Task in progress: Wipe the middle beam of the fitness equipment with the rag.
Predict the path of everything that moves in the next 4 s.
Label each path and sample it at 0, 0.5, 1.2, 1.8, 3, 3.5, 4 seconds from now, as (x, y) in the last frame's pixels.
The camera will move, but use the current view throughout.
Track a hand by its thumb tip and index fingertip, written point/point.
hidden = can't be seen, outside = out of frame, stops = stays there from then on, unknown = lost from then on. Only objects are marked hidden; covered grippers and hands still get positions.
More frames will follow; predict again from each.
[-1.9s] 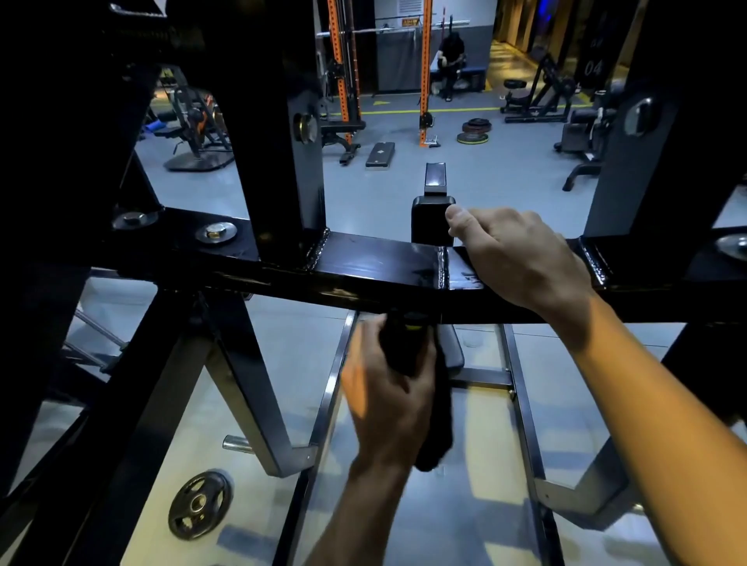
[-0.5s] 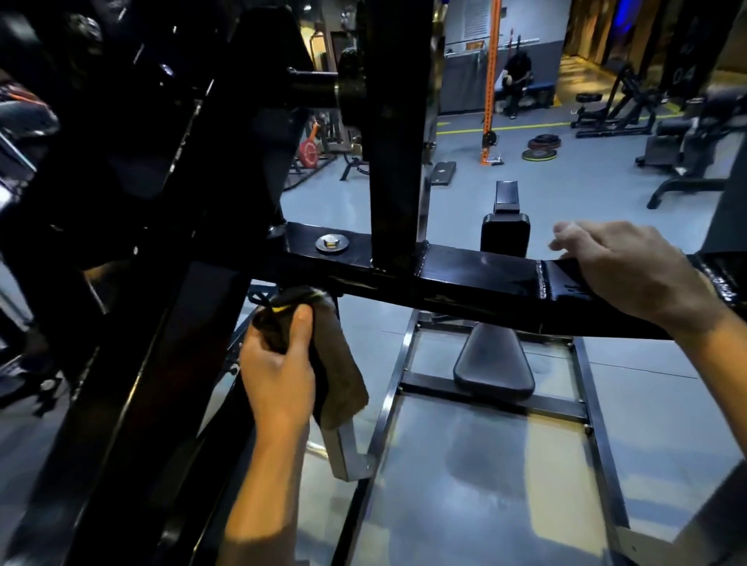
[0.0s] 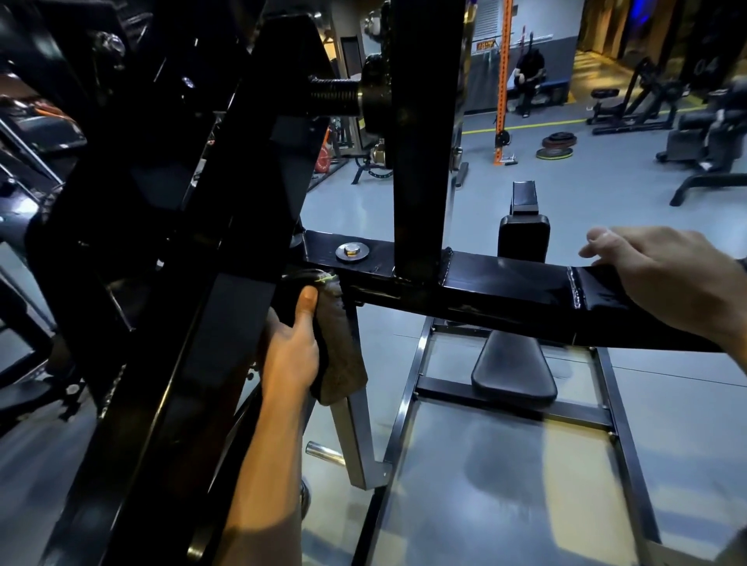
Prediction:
dark gray rag with yellow trim: (334, 333) (349, 328) (361, 328) (393, 334) (399, 335) (444, 340) (490, 352)
left hand: (304, 285)/(260, 284) (321, 290)/(299, 282) (349, 297)/(330, 284) (383, 303)/(362, 297) (382, 306)/(363, 310) (439, 321)/(419, 315) (477, 332)/(465, 326)
right hand: (599, 228)/(577, 257) (596, 223)/(572, 251) (599, 220)/(573, 250) (599, 225)/(598, 263) (595, 230)/(595, 264) (598, 230)/(592, 263) (592, 231)/(601, 275)

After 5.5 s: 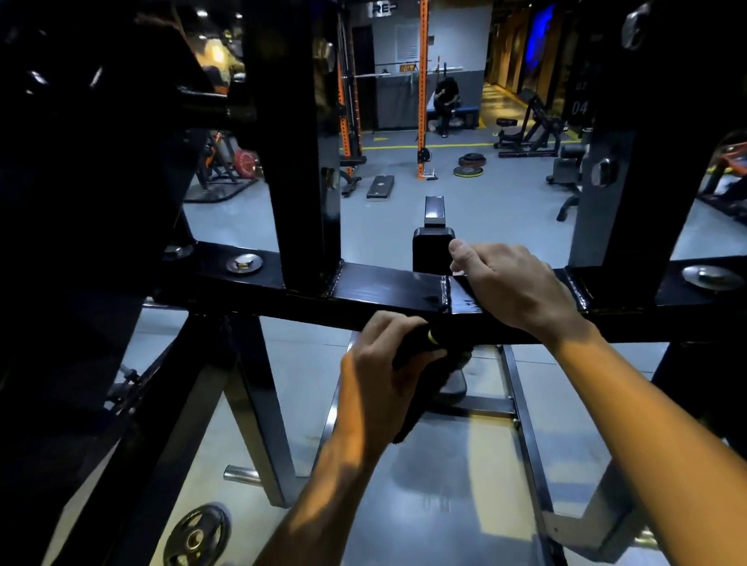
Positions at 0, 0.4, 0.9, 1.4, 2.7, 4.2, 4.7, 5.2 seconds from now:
dark gray rag with yellow trim: (430, 368) (272, 343) (269, 345) (309, 339) (264, 282) (356, 467) (363, 492) (399, 427)
left hand: (433, 346)/(422, 329) (275, 313)/(255, 295) (277, 287)/(261, 278) (317, 323)/(310, 302) (245, 216)/(251, 234) (308, 358)/(322, 342) (375, 358)/(357, 358) (392, 416)/(389, 389)
right hand: (455, 239)/(460, 274) (452, 242)/(462, 274) (452, 244)/(467, 272) (450, 245)/(465, 276) (452, 246)/(466, 277) (356, 423)/(336, 430) (356, 442)/(361, 420) (397, 375)/(407, 377)

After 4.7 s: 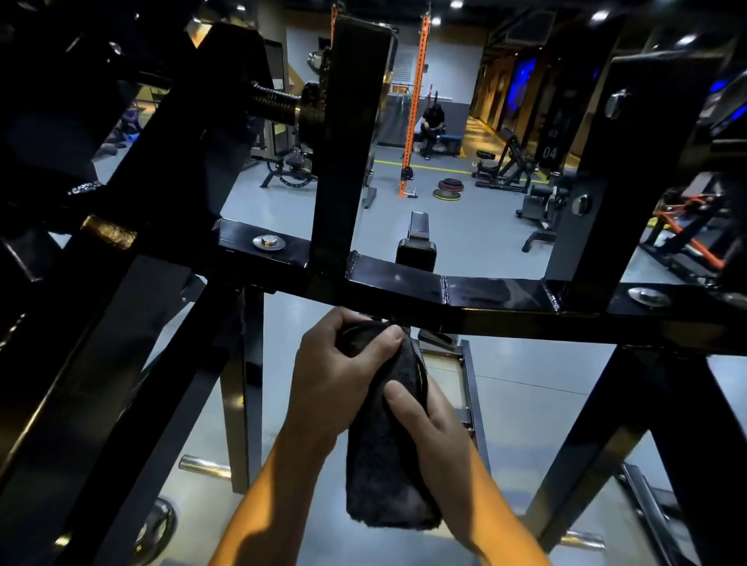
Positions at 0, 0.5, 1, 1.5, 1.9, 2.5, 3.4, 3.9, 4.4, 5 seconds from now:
dark gray rag with yellow trim: (383, 432) (410, 387) (377, 240) (369, 254) (277, 252) (249, 259) (263, 183) (229, 184) (183, 75) outside
left hand: (401, 326)/(382, 327) (409, 375)/(402, 358) (297, 352)/(306, 332) (298, 345)/(303, 332) (245, 336)/(257, 325) (215, 336)/(234, 316) (212, 317)/(233, 304) (218, 313)/(234, 301) (194, 322)/(217, 294) (121, 435)/(145, 406)
right hand: (384, 389)/(378, 380) (414, 343)/(417, 350) (380, 219)/(404, 219) (367, 234)/(384, 234) (270, 227)/(283, 204) (268, 249)/(269, 240) (256, 144)/(273, 134) (218, 146)/(235, 143) (163, 56)/(169, 30) outside

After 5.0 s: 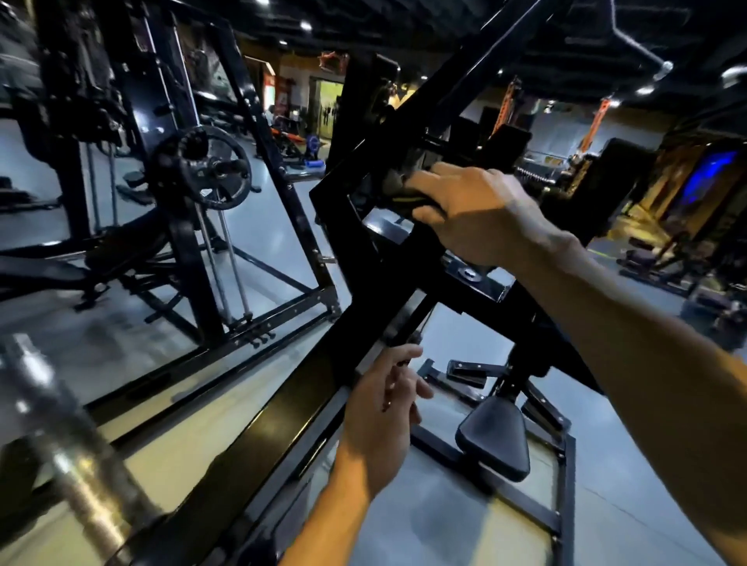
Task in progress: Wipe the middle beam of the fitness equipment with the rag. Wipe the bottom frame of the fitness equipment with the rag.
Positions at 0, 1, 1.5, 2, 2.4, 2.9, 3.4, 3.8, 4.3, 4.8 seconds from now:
dark gray rag with yellow trim: (403, 196) outside outside outside outside outside outside outside outside outside
left hand: (406, 368)/(425, 356) outside (92, 558)/(124, 544) outside outside outside outside outside outside (256, 549)/(274, 530)
right hand: (413, 203)/(405, 181) outside outside outside outside outside outside outside outside (311, 554)/(307, 559)

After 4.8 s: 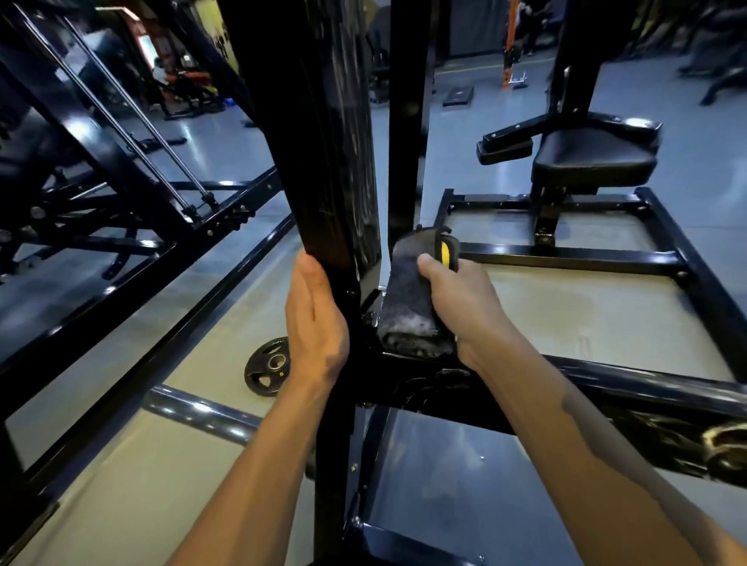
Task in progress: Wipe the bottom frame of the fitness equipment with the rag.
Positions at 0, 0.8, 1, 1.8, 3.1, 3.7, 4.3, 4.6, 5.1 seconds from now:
dark gray rag with yellow trim: (414, 294) (391, 285) (387, 289) (383, 295) (377, 309) (382, 259) (386, 213) (387, 274) (391, 270)
left hand: (307, 256)/(329, 222) (307, 257)/(294, 200) (309, 256)/(297, 202) (303, 246)/(298, 177) (302, 258)/(303, 178) (300, 266)/(302, 177) (301, 266)/(305, 181) (307, 269)/(304, 181) (307, 273)/(307, 182)
right hand: (420, 254)/(416, 278) (402, 247)/(405, 266) (394, 253)/(398, 270) (399, 251)/(401, 268) (401, 259)/(401, 272) (402, 211)/(403, 228) (405, 162)/(403, 183) (399, 228)/(397, 232) (401, 228)/(397, 238)

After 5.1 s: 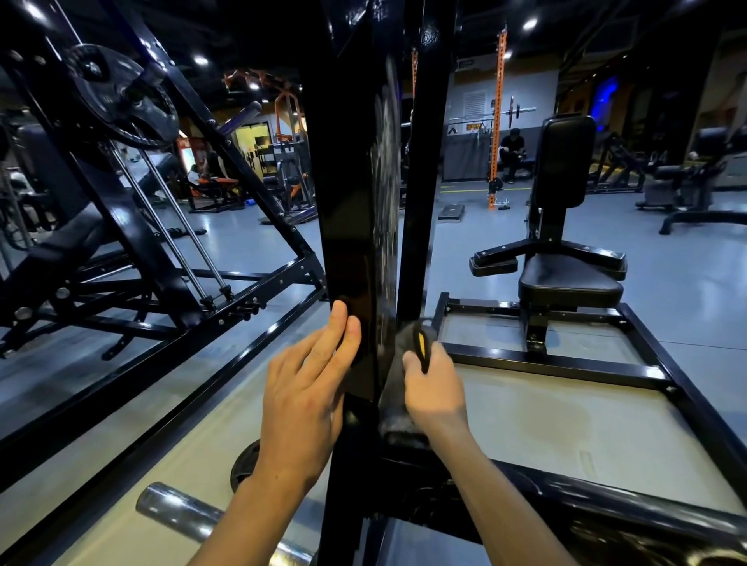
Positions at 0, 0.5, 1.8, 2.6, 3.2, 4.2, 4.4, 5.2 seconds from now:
dark gray rag with yellow trim: (404, 382) (396, 379) (396, 334) (395, 329) (403, 313) (394, 324) (405, 290) (407, 275)
left hand: (336, 383)/(350, 317) (335, 384)/(349, 317) (331, 388)/(350, 317) (331, 331)/(341, 257) (335, 331)/(343, 254) stops
right hand: (413, 347)/(409, 354) (409, 342)/(406, 346) (413, 288)/(410, 303) (414, 286)/(410, 294) (416, 267)/(415, 279) (407, 270)/(405, 285) (418, 244)/(420, 262) (418, 226)/(422, 243)

